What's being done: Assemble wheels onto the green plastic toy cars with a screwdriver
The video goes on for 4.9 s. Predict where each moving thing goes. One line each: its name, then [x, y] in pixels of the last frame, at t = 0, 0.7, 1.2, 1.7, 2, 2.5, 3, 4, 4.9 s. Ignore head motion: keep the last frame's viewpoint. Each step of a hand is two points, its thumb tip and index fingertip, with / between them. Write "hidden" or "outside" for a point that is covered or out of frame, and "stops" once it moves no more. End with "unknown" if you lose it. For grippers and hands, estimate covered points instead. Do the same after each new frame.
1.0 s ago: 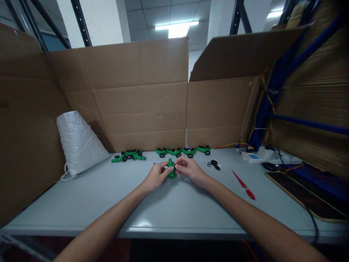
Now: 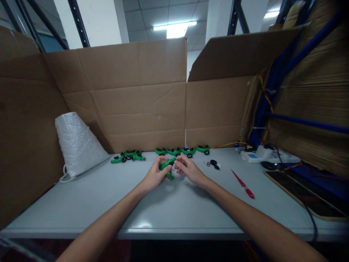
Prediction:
green plastic toy car: [167, 166] [167, 172] [168, 174] [167, 174] [167, 174] [167, 173] [167, 173] [168, 169] [167, 168]
left hand: [172, 166]/[170, 160] [172, 166]/[171, 166] [172, 167]/[169, 167] [172, 166]/[169, 167] [171, 166]/[169, 168] [172, 165]/[169, 168] [172, 165]/[171, 164] stops

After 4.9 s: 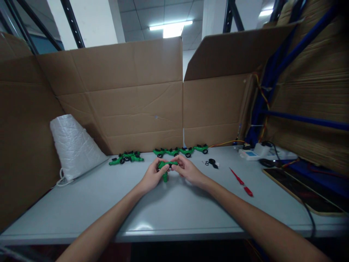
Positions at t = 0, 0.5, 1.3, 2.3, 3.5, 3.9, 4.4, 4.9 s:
green plastic toy car: [166, 169] [166, 169] [167, 170] [167, 174] [172, 179] [172, 180] stops
left hand: [170, 166]/[168, 164] [170, 166]/[168, 163] [171, 170]/[169, 165] [172, 168]/[170, 168] [173, 169]/[172, 172] [174, 170]/[172, 178] [173, 174]/[168, 183] [174, 174]/[168, 181]
right hand: [171, 166]/[172, 164] [171, 166]/[170, 165] [173, 166]/[174, 169] [173, 166]/[174, 169] [174, 163]/[179, 172] [174, 163]/[179, 172] stops

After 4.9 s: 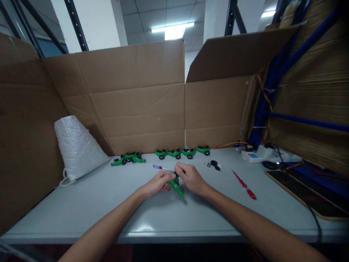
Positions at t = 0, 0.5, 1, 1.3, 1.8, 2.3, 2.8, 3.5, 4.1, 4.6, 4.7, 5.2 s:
green plastic toy car: [175, 183] [175, 183] [174, 182] [174, 182] [176, 185] [177, 185] [174, 181] [168, 167] [169, 166] [171, 170] stops
left hand: [176, 175]/[169, 182] [176, 176]/[169, 181] [176, 175]/[169, 181] [177, 176]/[172, 183] [178, 178]/[172, 184] [179, 179]/[172, 186] [177, 176]/[173, 182] [173, 171]/[170, 172] [173, 170]/[170, 170] [172, 170]/[169, 174] stops
right hand: [175, 167]/[182, 176] [175, 167]/[182, 175] [175, 167]/[181, 175] [175, 166]/[181, 176] [177, 167]/[183, 177] [176, 167]/[182, 178] [176, 167]/[179, 175] [176, 163]/[176, 164] [174, 166]/[178, 173] stops

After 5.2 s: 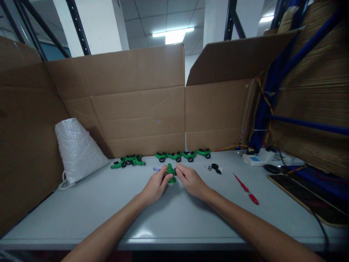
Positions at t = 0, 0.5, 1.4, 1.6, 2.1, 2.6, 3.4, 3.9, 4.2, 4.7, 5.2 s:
left hand: [172, 175]/[169, 177] [172, 178]/[172, 170] [170, 175]/[171, 171] [170, 174]/[171, 170] [170, 175]/[172, 171] [171, 174]/[174, 171] [170, 169]/[171, 170] [171, 170]/[171, 175] [169, 166]/[171, 174] [171, 167]/[171, 176] [173, 170]/[174, 175]

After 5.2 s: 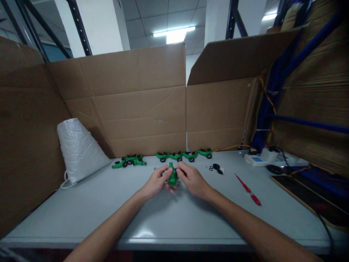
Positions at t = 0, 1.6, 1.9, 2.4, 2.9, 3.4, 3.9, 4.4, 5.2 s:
left hand: [174, 170]/[175, 175] [175, 177]/[173, 171] [174, 178]/[176, 172] [175, 175]/[172, 172] [175, 172]/[171, 173] [172, 170]/[169, 178] [174, 170]/[171, 173] stops

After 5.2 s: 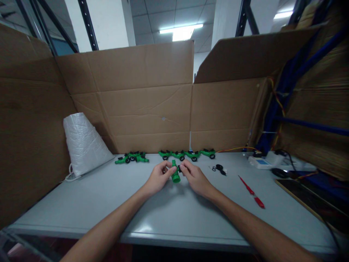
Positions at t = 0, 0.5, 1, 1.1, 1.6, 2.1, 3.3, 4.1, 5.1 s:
left hand: [178, 168]/[174, 170] [177, 170]/[173, 171] [180, 174]/[172, 174] [180, 173]/[172, 174] [180, 171]/[172, 172] [177, 167]/[174, 169] [173, 163]/[173, 164] [170, 161]/[172, 162] [169, 160]/[171, 163]

